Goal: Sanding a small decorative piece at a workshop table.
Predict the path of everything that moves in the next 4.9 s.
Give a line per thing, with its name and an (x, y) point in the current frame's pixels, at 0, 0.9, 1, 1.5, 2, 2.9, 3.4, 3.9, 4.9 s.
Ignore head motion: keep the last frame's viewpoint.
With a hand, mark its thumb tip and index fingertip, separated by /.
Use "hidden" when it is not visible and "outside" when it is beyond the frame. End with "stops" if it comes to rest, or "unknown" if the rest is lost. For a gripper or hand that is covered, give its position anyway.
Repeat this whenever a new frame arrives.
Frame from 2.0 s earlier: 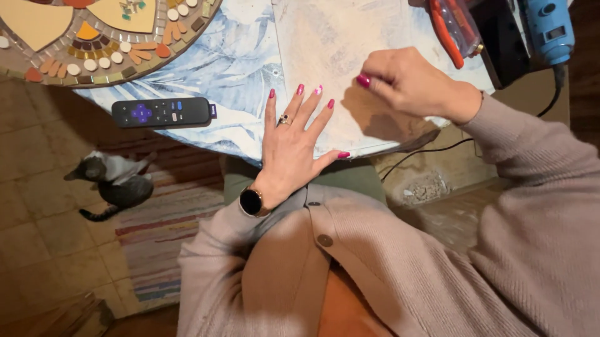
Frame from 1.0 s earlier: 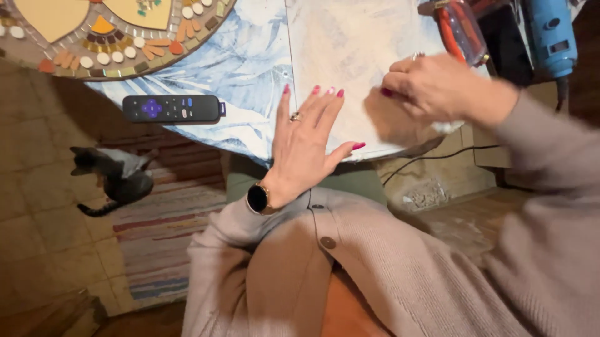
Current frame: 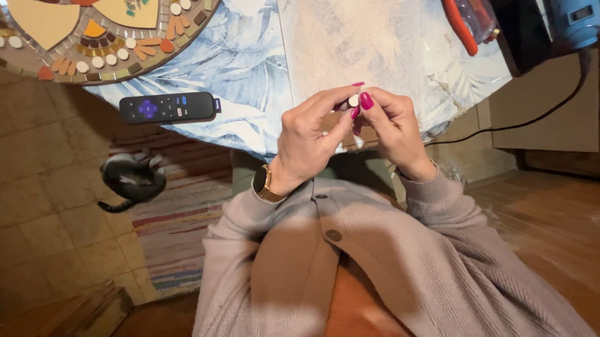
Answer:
left hand: (354, 111)/(359, 89) (346, 142)/(335, 99) (345, 143)/(335, 99) (356, 123)/(344, 79) (354, 105)/(352, 89) (347, 108)/(349, 93) (344, 127)/(330, 91) (341, 134)/(328, 92) (344, 138)/(327, 97)
right hand: (363, 93)/(350, 117) (301, 23)/(314, 25) (316, 46)/(330, 48) (370, 92)/(371, 103) (354, 95)/(360, 116) (354, 99)/(364, 121) (383, 89)/(386, 86) unknown

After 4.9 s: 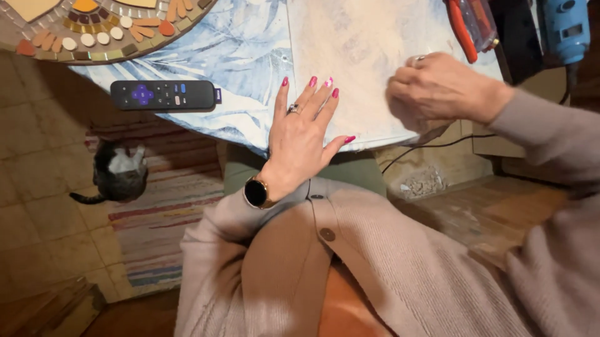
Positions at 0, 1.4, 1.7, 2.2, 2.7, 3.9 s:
left hand: (350, 137)/(334, 95) (343, 127)/(335, 93) (342, 130)/(331, 95) (346, 137)/(330, 95) (346, 137)/(333, 96) (360, 106)/(353, 57)
right hand: (396, 93)/(398, 89) (372, 89)/(386, 91) (313, 31)/(324, 37) (357, 83)/(368, 88) (364, 89)/(368, 83) (371, 78)/(361, 87)

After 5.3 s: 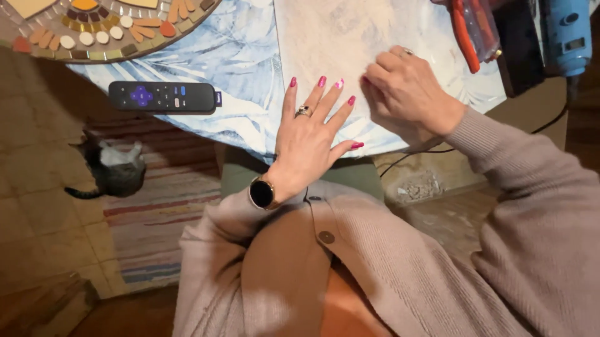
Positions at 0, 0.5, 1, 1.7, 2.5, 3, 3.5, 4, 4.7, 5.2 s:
left hand: (355, 142)/(349, 99) (355, 143)/(350, 99) (364, 135)/(353, 91) (358, 101)/(360, 87) (350, 137)/(339, 97) (351, 143)/(339, 97) (348, 146)/(340, 98) (353, 142)/(340, 97) (352, 106)/(355, 90) (352, 134)/(343, 92)
right hand: (366, 78)/(376, 81) (328, 33)/(340, 43) (390, 84)/(394, 85) (362, 93)/(370, 115) (341, 57)/(351, 63) (350, 70)/(364, 78) (316, 28)/(329, 35) (393, 79)/(394, 73) (355, 95)/(368, 122) (390, 86)/(394, 84)

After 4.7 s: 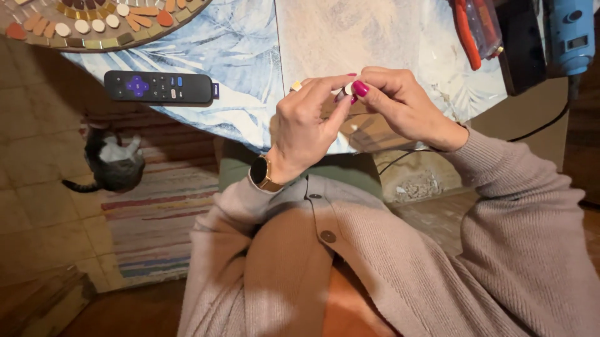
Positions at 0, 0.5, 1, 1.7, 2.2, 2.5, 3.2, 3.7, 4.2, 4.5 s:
small round white mosaic tile: (349, 89) hidden hidden (371, 80) (346, 77) (344, 82) (344, 92) hidden hidden hidden
left hand: (348, 98)/(352, 82) (349, 128)/(340, 85) (348, 135)/(337, 92) (361, 106)/(361, 62) (350, 85)/(358, 65) (345, 88)/(354, 68) (343, 99)/(360, 72) (339, 131)/(337, 86) (338, 138)/(334, 89) (337, 138)/(332, 89)
right hand: (352, 87)/(365, 115) (388, 80)/(392, 78) outside/(318, 2) (378, 78)/(360, 90) (354, 75)/(339, 97) (357, 75)/(339, 96) (345, 90)/(337, 107) (383, 76)/(392, 75) (316, 3)/(327, 10) (365, 72)/(376, 76)

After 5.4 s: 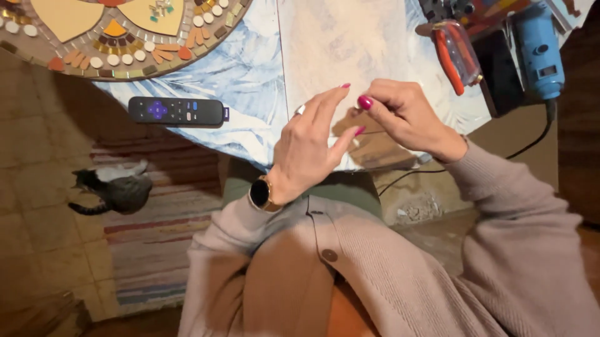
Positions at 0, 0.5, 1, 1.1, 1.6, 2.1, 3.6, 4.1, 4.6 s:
small round white mosaic tile: hidden (353, 95) hidden hidden hidden hidden (352, 106) (349, 113) (349, 112)
left hand: (353, 127)/(342, 86) (355, 104)/(358, 88) (352, 141)/(349, 101) (347, 152)/(344, 112) (341, 158)/(338, 118) (344, 160)/(339, 118) (351, 117)/(355, 96) (351, 122)/(356, 101) (350, 122)/(350, 102)
right hand: (361, 102)/(354, 112) (359, 94)/(369, 124) (369, 100)/(376, 101) (376, 102)/(384, 102) (322, 56)/(334, 64) (321, 59)/(331, 67) (366, 101)/(349, 125) (358, 106)/(347, 129) (354, 106)/(348, 130)

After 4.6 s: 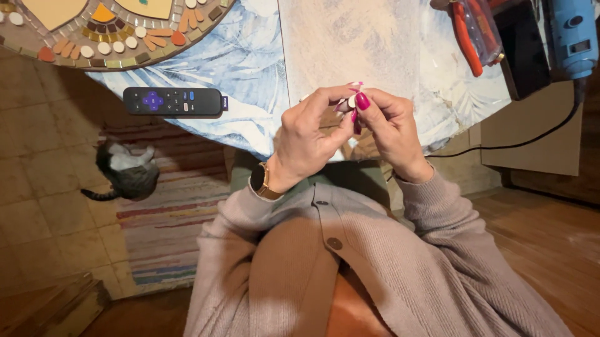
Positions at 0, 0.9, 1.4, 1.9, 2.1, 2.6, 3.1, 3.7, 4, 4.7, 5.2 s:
left hand: (353, 112)/(354, 89) (354, 149)/(345, 109) (344, 151)/(339, 110) (347, 152)/(343, 112) (348, 154)/(342, 112) (348, 157)/(342, 111) (358, 140)/(347, 93) (355, 116)/(364, 89) (355, 115)/(363, 92) (350, 136)/(340, 101) (355, 145)/(343, 101)
right hand: (358, 94)/(352, 120) (367, 93)/(380, 95) (333, 65)/(348, 75) (312, 29)/(320, 33) (341, 67)/(352, 72) (301, 26)/(315, 31) (391, 84)/(391, 92) (362, 96)/(373, 125) (363, 97)/(372, 125) (339, 72)/(350, 73) (379, 90)/(383, 89)

